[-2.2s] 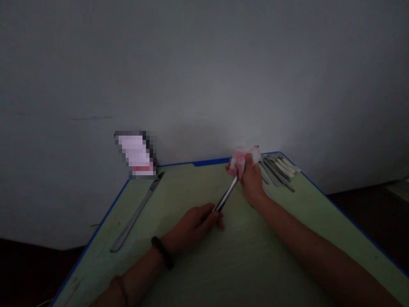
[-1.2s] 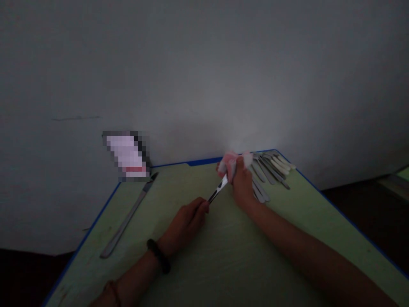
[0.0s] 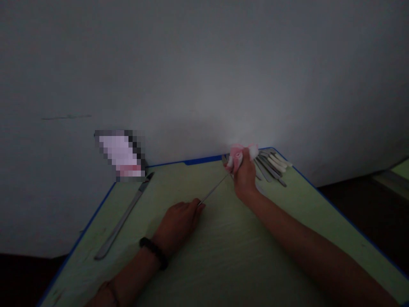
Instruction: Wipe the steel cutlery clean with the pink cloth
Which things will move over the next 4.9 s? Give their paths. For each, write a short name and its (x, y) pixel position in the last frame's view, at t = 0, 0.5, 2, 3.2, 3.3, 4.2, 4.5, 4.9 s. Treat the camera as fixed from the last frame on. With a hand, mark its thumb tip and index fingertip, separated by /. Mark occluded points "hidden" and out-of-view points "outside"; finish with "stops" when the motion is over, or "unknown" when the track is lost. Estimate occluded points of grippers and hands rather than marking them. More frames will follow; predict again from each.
pink and white cloth: (240, 156) (212, 180) (209, 187) (227, 153) (225, 156) (191, 191) (211, 187) (211, 180)
steel table knife: (216, 187) (205, 196) (211, 199) (187, 175) (177, 169) (211, 180) (225, 184) (223, 180)
left hand: (203, 207)/(200, 212) (202, 208)/(199, 211) (208, 216)/(205, 220) (191, 199)/(193, 213) (184, 194)/(187, 208) (201, 209)/(204, 223) (209, 192)/(210, 188) (209, 189)/(211, 185)
right hand: (247, 148)/(237, 156) (221, 171)/(210, 184) (212, 177)/(199, 189) (244, 146)/(238, 149) unknown

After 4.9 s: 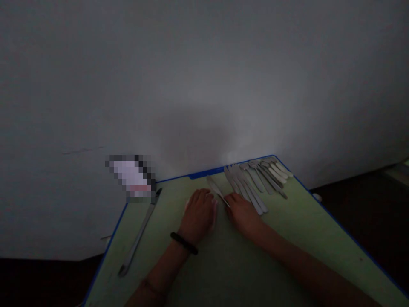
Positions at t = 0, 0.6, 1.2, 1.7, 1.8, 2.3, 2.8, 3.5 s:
pink and white cloth: (213, 211) (202, 212) (202, 212) (179, 227) (179, 225) (202, 208) (208, 187) (216, 172)
steel table knife: (225, 201) (236, 197) (223, 198) stops
steel table knife: (142, 229) (142, 229) (142, 229) (148, 214) (149, 218) (174, 229) (174, 228) (190, 198)
left hand: (213, 205)/(215, 200) (232, 203)/(231, 190) (202, 206)/(204, 193) (154, 223)/(151, 218) (147, 227)/(145, 221) (174, 230)/(170, 229) (172, 242)/(171, 238) (186, 201)/(193, 209)
right hand: (229, 205)/(222, 199) (246, 208)/(241, 199) (237, 217)/(228, 204) (192, 226)/(194, 208) (191, 234)/(194, 213) (221, 202)/(222, 203) (225, 187)/(216, 180) (216, 180)/(217, 184)

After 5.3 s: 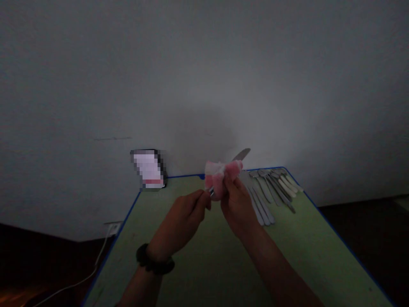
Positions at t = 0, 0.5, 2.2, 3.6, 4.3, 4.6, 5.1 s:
pink and white cloth: (220, 177) (228, 172) (245, 169) (229, 176) (222, 181) (221, 181) (218, 187)
steel table knife: (222, 181) (218, 183) (217, 191) (223, 189) (236, 173) (235, 172) (230, 181)
left hand: (209, 195)/(209, 212) (204, 201)/(203, 208) (203, 201)/(202, 202) (218, 203)/(214, 209) (215, 213)/(216, 221) (217, 205)/(215, 214) (221, 205)/(213, 224)
right hand: (227, 174)/(220, 175) (235, 174)/(243, 170) (256, 164)/(246, 159) (241, 172)/(226, 166) (231, 177)/(213, 179) (228, 179)/(209, 178) (225, 184)/(206, 184)

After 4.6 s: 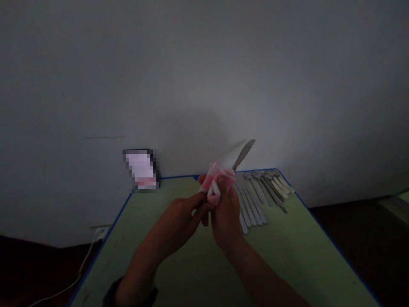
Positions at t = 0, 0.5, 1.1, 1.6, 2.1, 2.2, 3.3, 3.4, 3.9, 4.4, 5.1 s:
pink and white cloth: (216, 182) (213, 188) (246, 170) (211, 189) (230, 179) (231, 180) (223, 181) (221, 183) (251, 173) (258, 178) (252, 171)
steel table knife: (230, 173) (224, 182) (211, 204) (213, 189) (221, 201) (221, 199) (216, 198) (215, 199) (222, 199) (227, 206) (214, 200)
left hand: (212, 205)/(210, 215) (215, 205)/(207, 225) (185, 230)/(176, 248) (212, 214)/(206, 225) (213, 220)/(204, 234) (214, 213)/(211, 225) (215, 208)/(213, 216) (213, 208)/(212, 216) (209, 214)/(208, 223) (214, 224)/(208, 244) (206, 214)/(199, 223)
right hand: (223, 179)/(204, 179) (220, 185)/(201, 184) (259, 164)/(247, 158) (220, 185)/(202, 187) (238, 173)/(228, 169) (238, 175)/(228, 170) (235, 177)/(219, 175) (232, 177)/(217, 177) (258, 166)/(250, 163) (267, 169)/(259, 175) (267, 166)/(252, 163)

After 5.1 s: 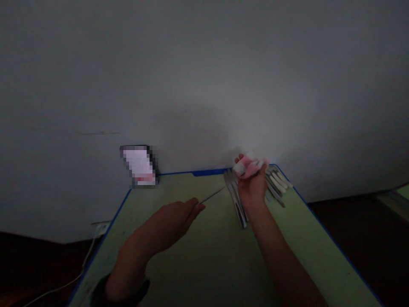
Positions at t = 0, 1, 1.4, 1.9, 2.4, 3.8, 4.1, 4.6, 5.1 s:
pink and white cloth: (250, 165) (243, 171) (248, 170) (215, 185) (215, 184) (214, 184) (216, 184) (222, 177) (217, 184)
steel table knife: (212, 195) (219, 192) (223, 200) (221, 181) (222, 181) (218, 183) (221, 181) (218, 188) (223, 180)
left hand: (204, 208)/(197, 217) (212, 207)/(206, 213) (206, 232)/(212, 229) (206, 210)/(204, 217) (208, 205)/(208, 213) (212, 207)/(209, 211) (212, 209)/(210, 212) (207, 205)/(204, 215) (218, 203)/(212, 220)
right hand: (265, 161)/(250, 158) (247, 164)/(241, 166) (257, 162)/(249, 166) (221, 178)/(203, 186) (218, 179)/(199, 185) (218, 181)/(201, 185) (221, 179)/(205, 181) (229, 172)/(221, 170) (223, 177)/(210, 182)

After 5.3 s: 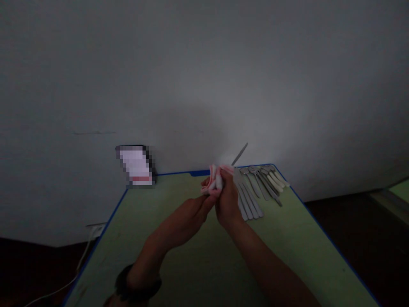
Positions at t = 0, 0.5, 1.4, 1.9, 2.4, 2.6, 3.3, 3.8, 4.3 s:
pink and white cloth: (216, 179) (240, 172) (250, 167) (229, 173) (237, 170) (214, 174) (216, 172) (238, 165) (244, 159)
steel table knife: (224, 177) (220, 192) (227, 189) (217, 189) (221, 189) (214, 176) (216, 182) (225, 185) (215, 186)
left hand: (217, 199)/(213, 216) (215, 204)/(209, 215) (217, 203)/(214, 205) (215, 202)/(213, 200) (215, 201)/(214, 206) (209, 195)/(209, 206) (211, 194)/(209, 213) (210, 204)/(211, 218) (194, 199)/(197, 214)
right hand: (222, 172)/(211, 180) (246, 164)/(238, 166) (259, 159)/(249, 162) (240, 166)/(224, 170) (248, 166)/(226, 172) (231, 166)/(214, 172) (226, 165)/(214, 172) (248, 156)/(241, 155) (258, 152)/(251, 149)

